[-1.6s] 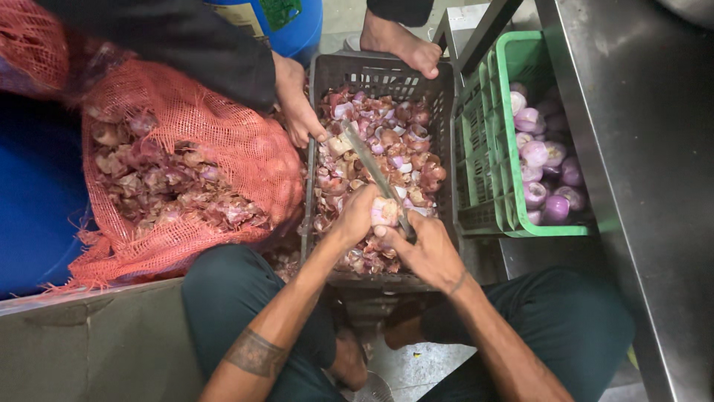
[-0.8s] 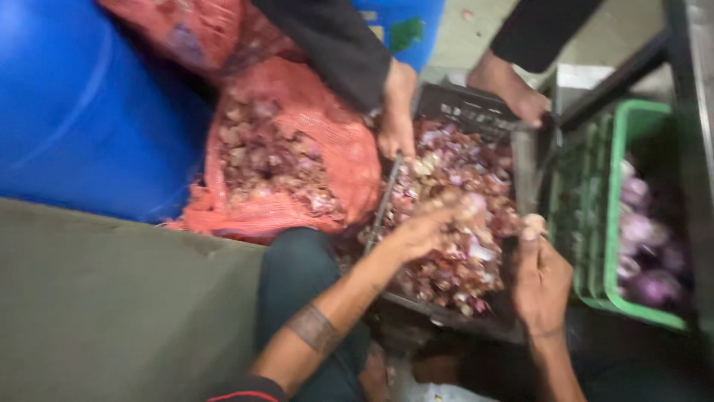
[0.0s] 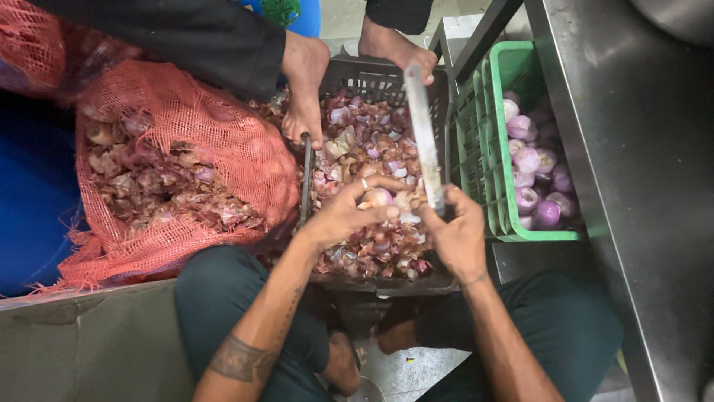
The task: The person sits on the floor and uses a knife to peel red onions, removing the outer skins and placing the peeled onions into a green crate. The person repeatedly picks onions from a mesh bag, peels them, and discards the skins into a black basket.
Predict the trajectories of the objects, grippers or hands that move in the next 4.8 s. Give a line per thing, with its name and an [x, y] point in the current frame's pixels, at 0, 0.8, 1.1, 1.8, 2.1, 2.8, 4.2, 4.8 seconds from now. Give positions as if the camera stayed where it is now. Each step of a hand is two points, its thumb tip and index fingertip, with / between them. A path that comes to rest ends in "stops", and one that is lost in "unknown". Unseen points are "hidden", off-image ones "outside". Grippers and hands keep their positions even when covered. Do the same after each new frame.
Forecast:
long steel knife: [425, 137] [397, 165] [389, 164] [387, 160] [420, 142] [426, 143] [393, 153] [408, 147]
small red onion: [378, 200] [392, 203] [393, 203] [384, 192] [376, 175] [400, 186] [393, 190] [400, 192]
left hand: [393, 209]/[400, 188] [396, 230]/[405, 191] [396, 229]/[405, 194] [394, 208]/[385, 172] [380, 197]/[379, 151] [380, 184]/[404, 182] [390, 203]/[399, 173] [395, 201]/[404, 176]
right hand: [419, 203]/[423, 201] [401, 216]/[405, 204] [402, 211]/[401, 223] [411, 204]/[413, 225] [445, 191]/[438, 217] [413, 204]/[430, 187] [403, 208]/[429, 214] [418, 194]/[417, 212]

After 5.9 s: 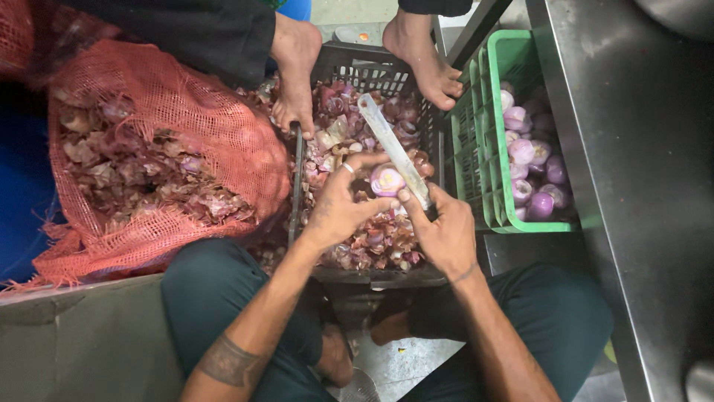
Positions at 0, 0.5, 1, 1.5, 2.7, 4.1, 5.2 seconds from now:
long steel knife: [396, 153] [399, 149] [390, 153] [416, 137] [425, 137] [440, 141] [412, 159]
small red onion: [387, 181] [389, 182] [385, 181] [398, 192] [380, 178] [393, 189] [389, 179]
left hand: [394, 205]/[385, 160] [399, 207]/[384, 164] [400, 204]/[377, 167] [388, 206]/[391, 173] [385, 196]/[386, 160] [390, 210]/[396, 168] [395, 202]/[386, 166]
right hand: [404, 194]/[416, 200] [406, 192]/[415, 203] [410, 192]/[416, 220] [433, 189]/[438, 225] [442, 186]/[441, 221] [453, 190]/[444, 231] [440, 196]/[441, 232]

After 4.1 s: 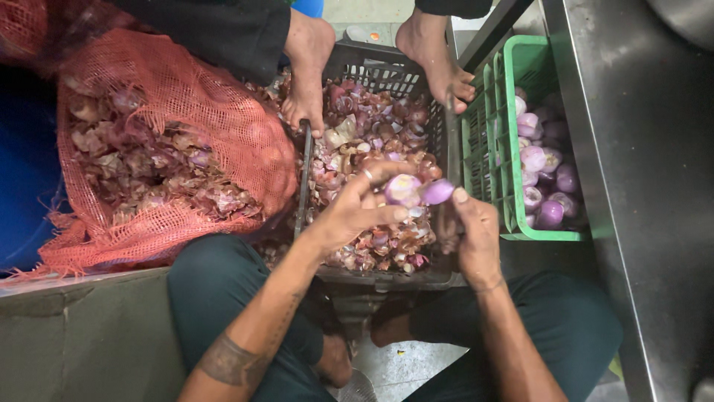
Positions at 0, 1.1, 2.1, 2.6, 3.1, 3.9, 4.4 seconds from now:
long steel knife: [452, 145] [422, 162] [371, 224] [360, 223] [362, 215] [393, 144] [446, 139]
large red onion: hidden hidden hidden hidden [186, 153] [382, 195] [386, 182]
left hand: [399, 212]/[406, 170] [403, 204]/[395, 168] [367, 174]/[366, 161] [203, 131]/[196, 137] [166, 139]/[174, 147] [371, 177]/[369, 168] [365, 164]/[391, 169]
right hand: [462, 194]/[452, 235] [448, 200]/[448, 235] [369, 251]/[390, 248] [368, 250]/[385, 247] [374, 242]/[396, 244] [378, 212]/[397, 182] [415, 199]/[420, 197]

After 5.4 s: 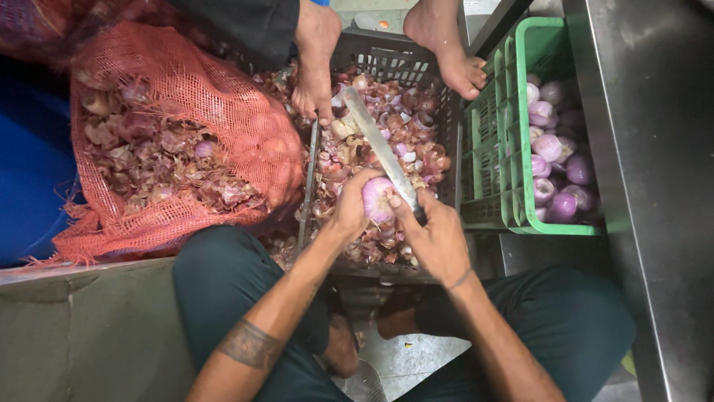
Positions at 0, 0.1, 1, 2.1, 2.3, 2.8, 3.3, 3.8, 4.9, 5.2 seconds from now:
long steel knife: [383, 152] [378, 154] [375, 153] [367, 164] [369, 166] [397, 138] [394, 148] [385, 150] [375, 162] [369, 150]
large red onion: [379, 199] [379, 200] [381, 199] [379, 195] [381, 196] [382, 178] [381, 187] [385, 195] [384, 188] [390, 194]
left hand: [374, 171]/[391, 175] [374, 170]/[392, 176] [374, 172]/[392, 177] [369, 174]/[389, 182] [369, 177]/[388, 183] [364, 154]/[386, 169] [374, 160]/[396, 171] [378, 170]/[398, 179] [366, 169]/[388, 173] [372, 172]/[389, 182]
right hand: [392, 202]/[404, 211] [395, 203]/[404, 216] [378, 225]/[408, 209] [376, 217]/[389, 223] [380, 214]/[385, 226] [422, 187]/[420, 205] [386, 215]/[406, 195] [377, 222]/[411, 202] [380, 214]/[400, 218] [394, 197]/[396, 212]

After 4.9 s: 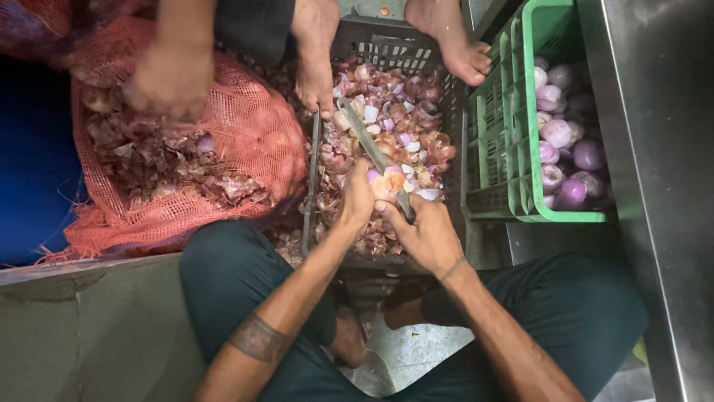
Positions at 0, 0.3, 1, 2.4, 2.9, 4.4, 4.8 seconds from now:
long steel knife: [375, 155] [369, 143] [371, 148] [422, 122] [421, 115] [461, 111] [430, 115]
large red onion: [385, 182] [390, 187] [397, 183] [413, 166] [413, 164] [402, 161] [419, 176]
left hand: [366, 162]/[388, 166] [372, 166]/[389, 176] [376, 167]/[391, 181] [412, 185]/[422, 143] [407, 172]/[418, 146] [396, 163]/[402, 142] [410, 176]/[418, 159]
right hand: [380, 209]/[402, 213] [395, 191]/[397, 206] [402, 196]/[404, 196] [425, 192]/[457, 191] [419, 181]/[440, 185] [459, 168]/[462, 180] [434, 187]/[439, 168]

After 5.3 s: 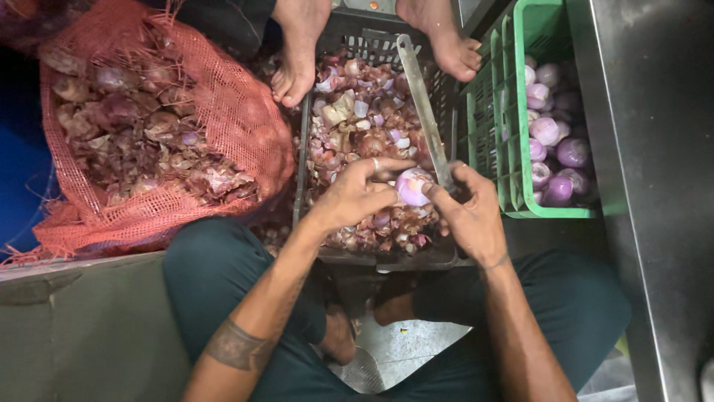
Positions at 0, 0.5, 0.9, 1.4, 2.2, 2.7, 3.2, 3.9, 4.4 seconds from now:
long steel knife: [426, 112] [424, 116] [454, 136] [440, 106] [468, 129] [436, 104] [428, 106] [411, 132] [417, 133]
large red onion: [414, 186] [416, 186] [422, 182] [407, 168] [406, 166] [403, 156] [409, 172] stops
left hand: [398, 194]/[412, 165] [397, 191]/[410, 170] [381, 167]/[392, 163] [402, 181]/[406, 154] [393, 187]/[407, 149] [381, 158]/[408, 165] [388, 173]/[413, 143] [381, 168]/[414, 144] [382, 161]/[414, 143]
right hand: [426, 188]/[426, 182] [407, 199]/[419, 169] [440, 181]/[425, 162] [411, 185]/[437, 159] [445, 176]/[442, 166] [452, 168]/[438, 179] [438, 174]/[439, 189] [428, 185]/[450, 196] [440, 182]/[440, 206]

